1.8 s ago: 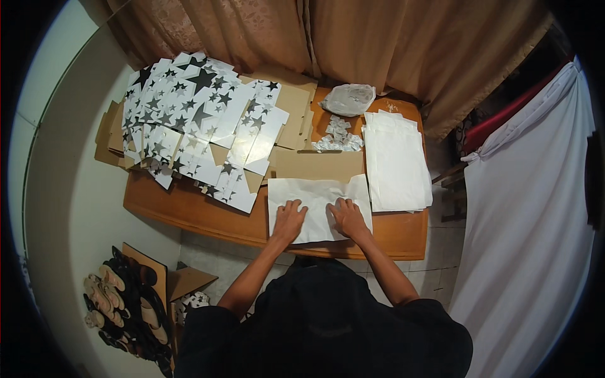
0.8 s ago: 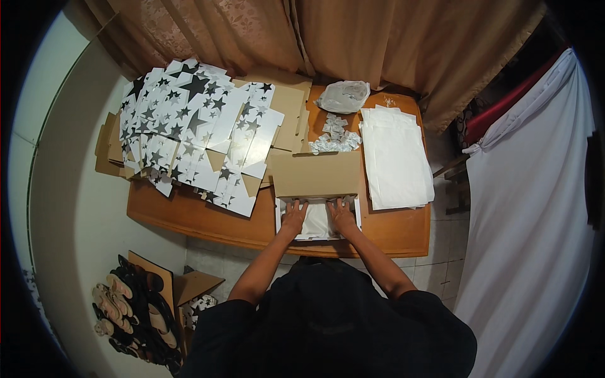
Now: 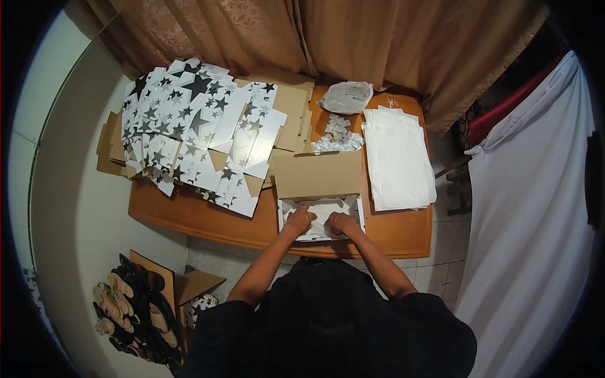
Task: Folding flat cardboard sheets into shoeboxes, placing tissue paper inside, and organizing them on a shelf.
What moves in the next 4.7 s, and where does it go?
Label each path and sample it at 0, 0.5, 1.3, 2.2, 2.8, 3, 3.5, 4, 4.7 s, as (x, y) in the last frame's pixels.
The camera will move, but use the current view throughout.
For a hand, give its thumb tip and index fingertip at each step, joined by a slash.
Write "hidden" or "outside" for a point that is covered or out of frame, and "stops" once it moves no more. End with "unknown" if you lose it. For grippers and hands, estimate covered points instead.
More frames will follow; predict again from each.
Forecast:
star-patterned shoebox: (320, 198) (320, 198) (309, 202) (287, 205) stops
white tissue paper sheet: (320, 218) (320, 224) (315, 220) (298, 224) stops
small silica gel packet: hidden hidden hidden hidden (333, 180) (333, 184) (326, 195) (293, 224) hidden
left hand: (309, 225)/(314, 219) (303, 228)/(306, 209) (276, 222)/(274, 218) (272, 217)/(266, 210) (332, 182)/(331, 180) (329, 182)/(329, 180) (321, 200)/(319, 196) (289, 224)/(287, 223) (264, 176)/(262, 166)
right hand: (332, 221)/(333, 220) (333, 221)/(324, 209) (353, 205)/(354, 200) (342, 201)/(343, 196) (332, 193)/(332, 186) (335, 192)/(336, 187) (329, 198)/(328, 194) (296, 226)/(299, 221) (290, 182)/(287, 171)

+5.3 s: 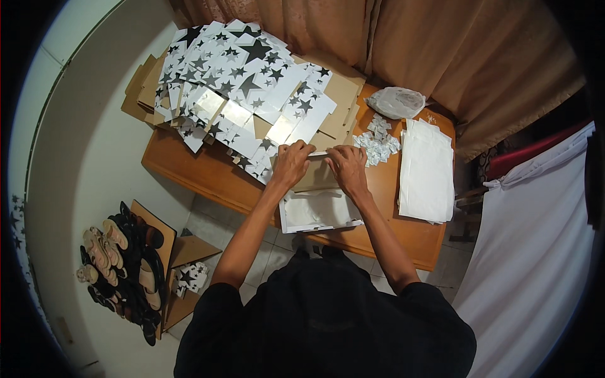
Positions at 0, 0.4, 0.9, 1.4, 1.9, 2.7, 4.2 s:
left hand: (309, 163)/(313, 151) (316, 207)/(318, 195) (317, 223)/(320, 213) (318, 224)/(322, 214) (318, 223)/(323, 214) (323, 224)/(323, 214) (359, 231)/(349, 221)
right hand: (329, 162)/(330, 151) (339, 203)/(337, 193) (338, 221)/(338, 214) (337, 219)/(339, 214) (339, 222)/(342, 214) (336, 222)/(340, 212) (347, 170)/(347, 160)

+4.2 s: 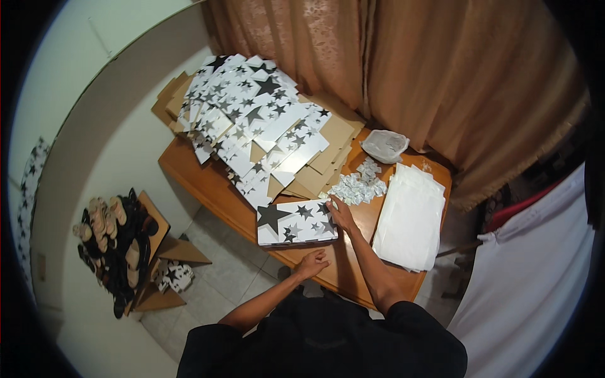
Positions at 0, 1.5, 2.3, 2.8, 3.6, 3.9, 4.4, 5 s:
star-patterned shoebox: (297, 223) (119, 242) (38, 135) (47, 130) (58, 131) (56, 133) (57, 132) (51, 132)
left hand: (330, 264)/(324, 254) (121, 310)/(108, 306) unknown
right hand: (327, 203)/(331, 194) (130, 278)/(112, 245) unknown

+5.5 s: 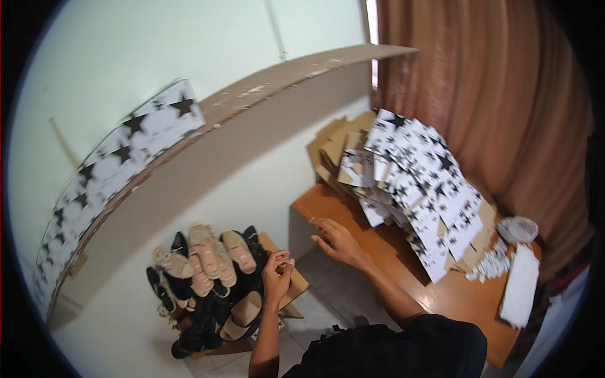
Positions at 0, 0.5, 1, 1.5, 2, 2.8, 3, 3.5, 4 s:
star-patterned shoebox: (423, 178) (423, 178) (423, 178) (433, 185) (436, 178) (469, 193) (483, 216) (507, 316) (505, 329)
left hand: (292, 261)/(287, 253) (383, 245)/(381, 238) (418, 221)/(416, 213) (417, 223)/(415, 211) (422, 214)/(414, 201) (460, 210)/(459, 204) (466, 227)/(466, 224) (486, 294)/(493, 289) (480, 312)/(484, 307)
right hand: (315, 238)/(313, 224) (417, 245)/(420, 236) (446, 232)/(448, 227) (443, 231)/(453, 229) (462, 213)/(465, 211) (462, 232)/(463, 220) (476, 253)/(491, 244) (503, 347)/(507, 344) (517, 344)/(518, 342)

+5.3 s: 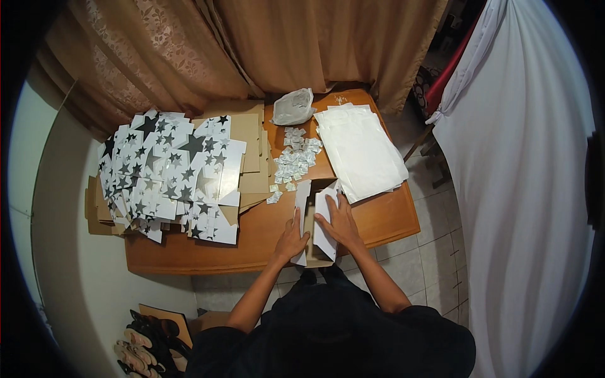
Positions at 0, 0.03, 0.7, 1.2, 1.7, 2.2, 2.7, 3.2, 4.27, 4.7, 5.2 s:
left hand: (307, 235)/(295, 208) (307, 235)/(295, 208) (317, 229)/(308, 206) (313, 228)/(304, 208) (311, 227)/(306, 207) (311, 228)/(314, 217) (318, 235)/(320, 231) (318, 236)/(320, 233) (323, 234)/(318, 212) stops
right hand: (317, 216)/(329, 197) (317, 217)/(329, 197) (326, 219)/(334, 170) (321, 223)/(327, 194) (323, 222)/(330, 191) (313, 265)/(316, 253) (329, 240)/(334, 235) (330, 239)/(336, 235) (314, 186)/(303, 184) (324, 202)/(316, 200) (327, 205)/(323, 184)

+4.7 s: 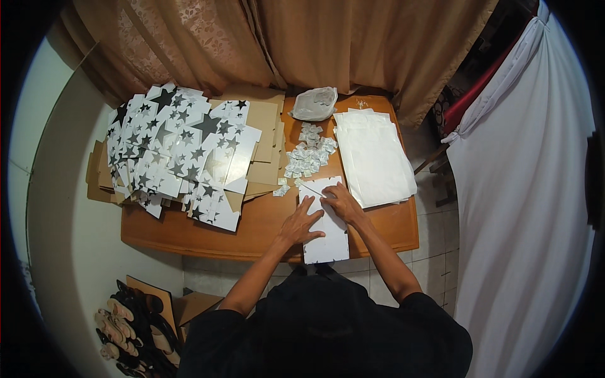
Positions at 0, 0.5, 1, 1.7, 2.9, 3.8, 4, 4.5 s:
star-patterned shoebox: (323, 219) (322, 219) (323, 219) (322, 210) (313, 196) (302, 202) (296, 202) (292, 201)
left hand: (324, 236)/(322, 213) (323, 236)/(320, 211) (326, 234)/(318, 205) (303, 191)/(284, 176) (288, 235)/(274, 215) (273, 235)/(269, 225) (268, 237)/(262, 226) (265, 235)/(261, 223)
right hand: (331, 204)/(322, 200) (332, 207)/(333, 185) (354, 210)/(358, 212) (335, 229)/(336, 227) (334, 232)/(356, 209) (332, 234)/(343, 218) (327, 234)/(338, 217) (324, 235)/(336, 216)

